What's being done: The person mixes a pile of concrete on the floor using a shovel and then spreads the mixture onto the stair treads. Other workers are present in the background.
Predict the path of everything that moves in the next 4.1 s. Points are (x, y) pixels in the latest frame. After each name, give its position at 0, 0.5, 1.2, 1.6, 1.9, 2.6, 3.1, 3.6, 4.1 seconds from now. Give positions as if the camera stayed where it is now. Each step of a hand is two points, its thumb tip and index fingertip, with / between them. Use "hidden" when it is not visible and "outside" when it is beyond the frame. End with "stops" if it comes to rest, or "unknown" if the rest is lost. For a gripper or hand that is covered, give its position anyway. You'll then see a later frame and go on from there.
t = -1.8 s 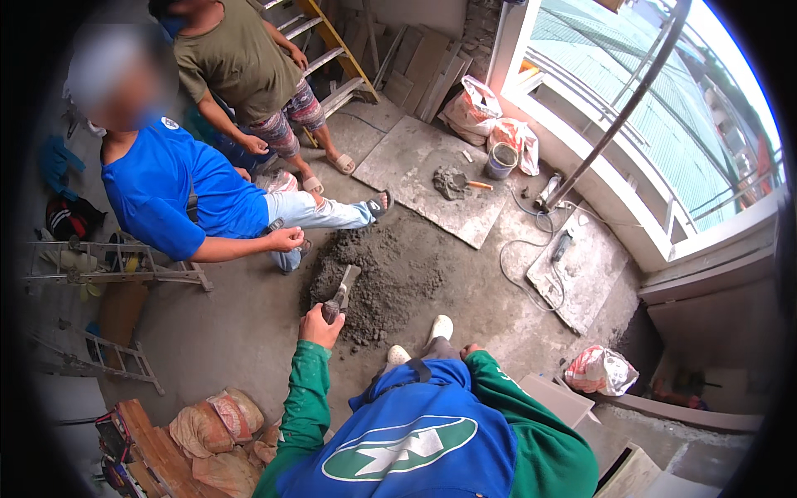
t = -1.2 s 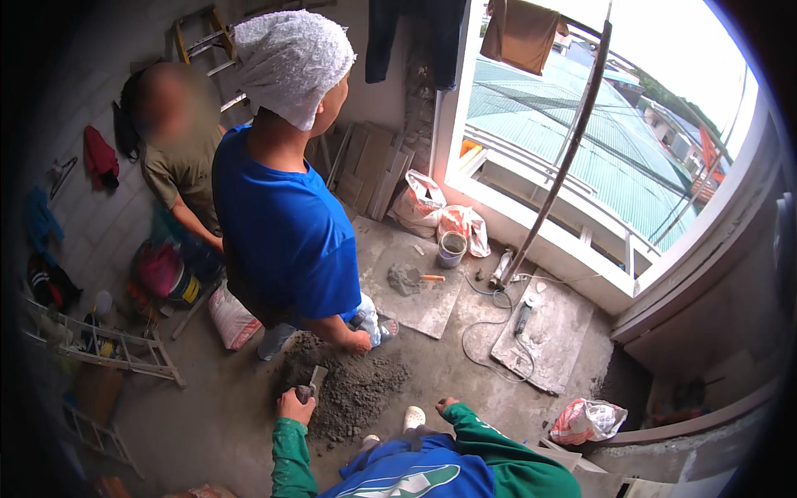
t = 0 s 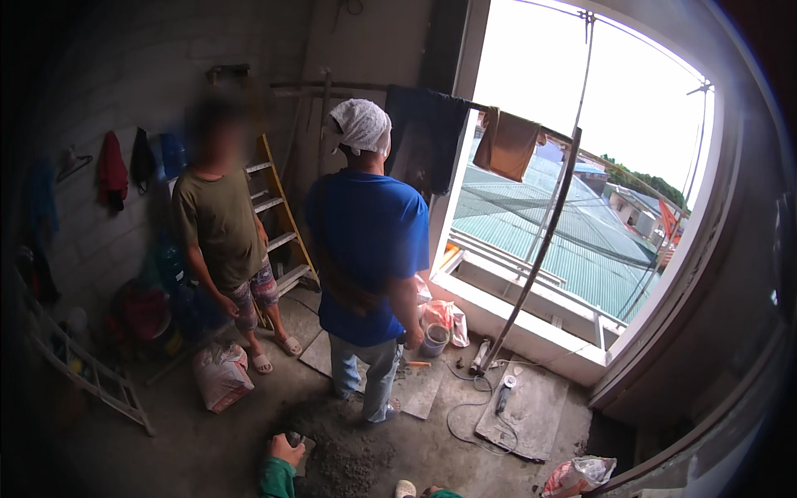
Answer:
metal shovel with D-handle: (300, 448) (297, 445) (303, 441) (318, 459) (325, 464) (361, 447) (365, 455) (355, 469) (357, 477)
left hand: (304, 448)/(287, 436) (302, 445)/(291, 442) (308, 448)/(297, 444) (300, 449)/(294, 449) (293, 450)/(288, 451) (355, 463)/(344, 465) (397, 482)/(386, 485) (400, 487)/(388, 489) (421, 491)/(404, 492)
right hand: (417, 488)/(420, 487) (414, 496)/(416, 495) outside (404, 493)/(407, 491) outside/(412, 496) (461, 487)/(461, 489) (448, 452)/(449, 452) (416, 492)/(414, 491) (389, 482)/(398, 487)

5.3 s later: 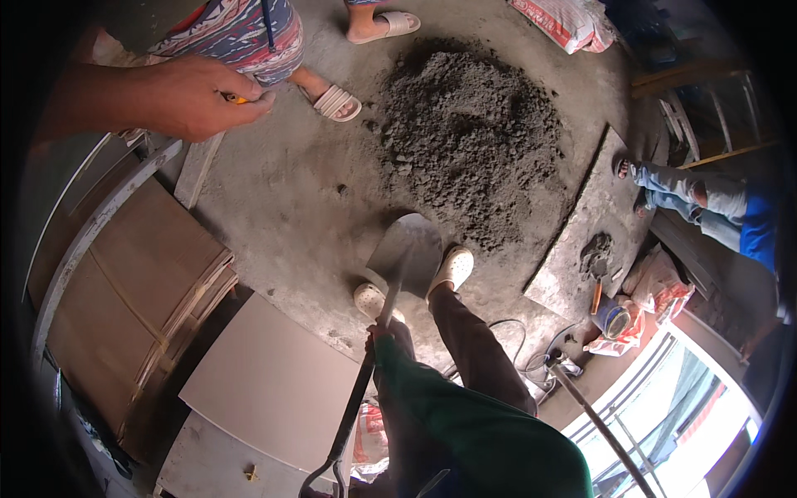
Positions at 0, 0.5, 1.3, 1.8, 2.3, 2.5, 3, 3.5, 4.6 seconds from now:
metal shovel with D-handle: (386, 314) (419, 290) (411, 309) (400, 341) (429, 384) (449, 407) (485, 430) (480, 453) (401, 466)
left hand: (308, 473)/(314, 477) (347, 423)/(349, 424) (282, 444)/(282, 447) (200, 425)/(201, 430) (165, 391)/(165, 398) (201, 398)/(197, 406) (576, 400)/(569, 407) (580, 426)/(576, 429) (449, 468)/(449, 471)
right hand: (376, 306)/(380, 312) (420, 261)/(420, 269) (410, 291)/(412, 296) (401, 329)/(401, 333) (424, 365)/(412, 364) (450, 386)/(436, 382) (485, 407)/(475, 402) (484, 443)/(483, 438) (394, 457)/(388, 455)

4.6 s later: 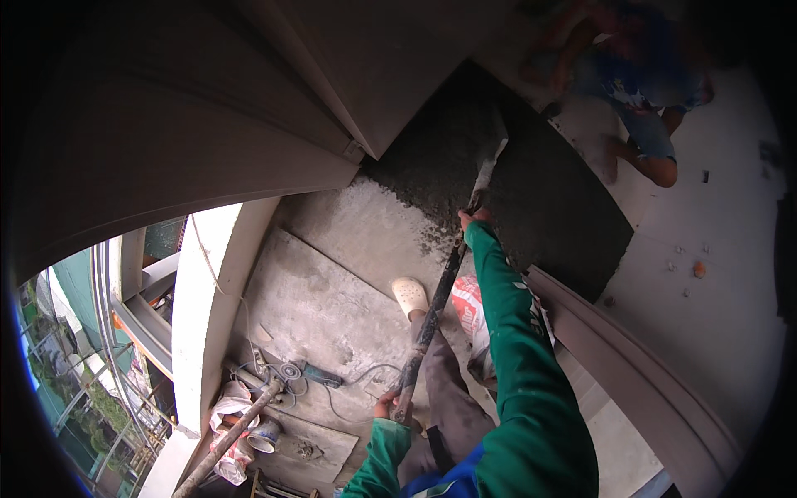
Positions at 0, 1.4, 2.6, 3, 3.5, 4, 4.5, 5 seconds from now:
metal shovel with D-handle: (457, 255) (390, 483) outside (450, 464) (421, 463) (429, 460) (407, 452) (413, 478)
left hand: (390, 394)/(392, 399) outside outside (549, 479)/(550, 480) (475, 464)/(472, 461) (517, 472)/(519, 471) (472, 445)/(472, 442) (468, 468)/(468, 468)
right hand: (459, 214)/(470, 216) (377, 417)/(380, 420) (400, 473)/(401, 474) (455, 455)/(455, 456) (424, 461)/(419, 457) (435, 454)/(434, 456) (411, 451)/(410, 452) (415, 474)/(410, 473)

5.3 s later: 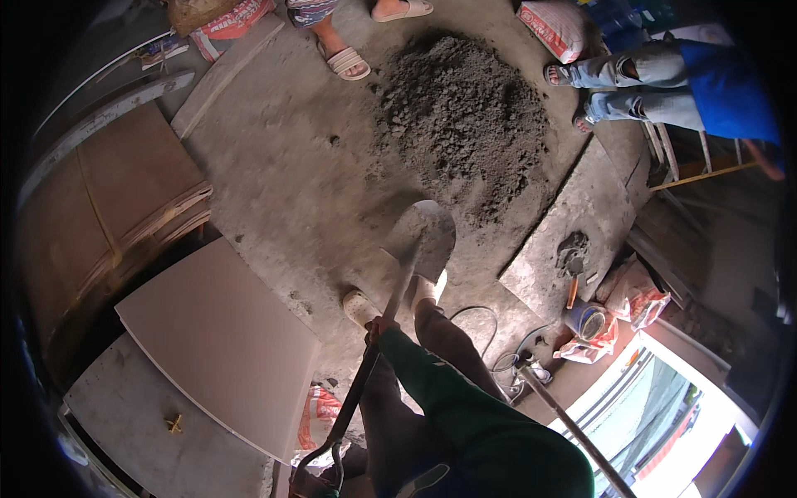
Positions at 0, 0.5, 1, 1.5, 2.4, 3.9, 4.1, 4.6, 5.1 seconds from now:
metal shovel with D-handle: (385, 324) (433, 217) (426, 244) (412, 266) (406, 259) (413, 414) (392, 432) (345, 449) (380, 445)
left hand: (302, 458)/(304, 463) (359, 351)/(362, 357) (350, 395)/(352, 396) (324, 404)/(325, 407) (220, 333)/(221, 342) (474, 366)/(472, 365) (452, 406)/(450, 405) (388, 442)/(387, 443) (470, 436)/(472, 435)
right hand: (375, 315)/(379, 320) (429, 194)/(431, 202) (422, 223)/(422, 228) (409, 244)/(408, 249) (412, 245)/(410, 254) (418, 417)/(416, 414) (389, 430)/(388, 427) (330, 447)/(318, 446) (376, 439)/(368, 432)

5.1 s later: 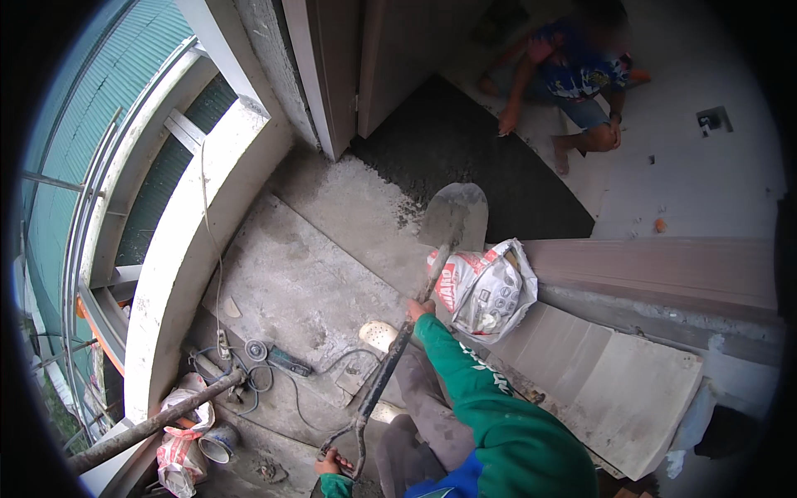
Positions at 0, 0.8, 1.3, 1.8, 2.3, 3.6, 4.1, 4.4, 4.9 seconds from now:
metal shovel with D-handle: (410, 324) (347, 403) (410, 317) (419, 280) (377, 142) (443, 49) (373, 66) (327, 53) (345, 111)
left hand: (334, 450)/(333, 453) outside (415, 462)/(413, 457) (419, 430)/(428, 415) (238, 227)/(234, 180) (363, 30)/(385, 7) (287, 38)/(250, 40) (252, 27)/(222, 31) (308, 35)/(316, 26)
right hand: (407, 301)/(418, 304) (334, 334)/(340, 336) (392, 280)/(404, 278) (394, 268)/(407, 264) (421, 210)/(428, 201) (485, 285)/(484, 287) (521, 246)/(519, 249) (489, 273)/(489, 277) (469, 348)/(469, 352)

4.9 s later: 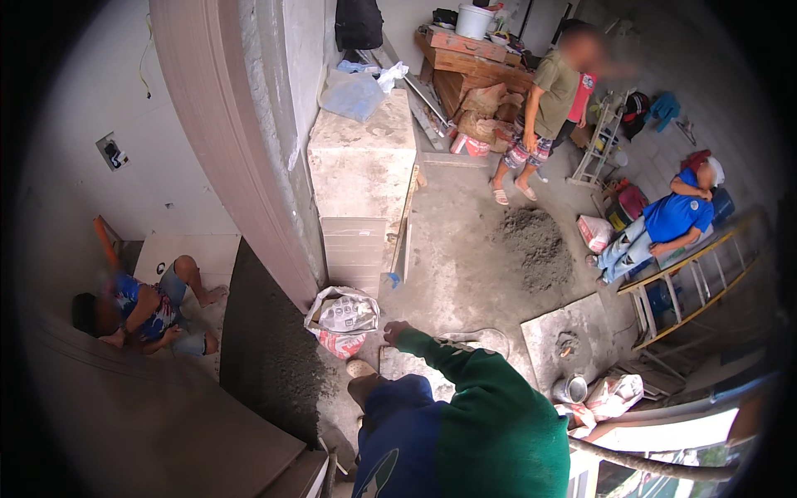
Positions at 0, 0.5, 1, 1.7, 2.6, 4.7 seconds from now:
metal shovel with D-handle: (330, 467) (328, 476) (342, 477) outside (343, 493) outside
left hand: outside (327, 497)/outside (371, 495)/outside outside outside outside
right hand: (384, 338)/(387, 333) (322, 204)/(319, 186) (215, 83)/(238, 52) (222, 83)/(240, 54) (225, 81)/(243, 53) unknown

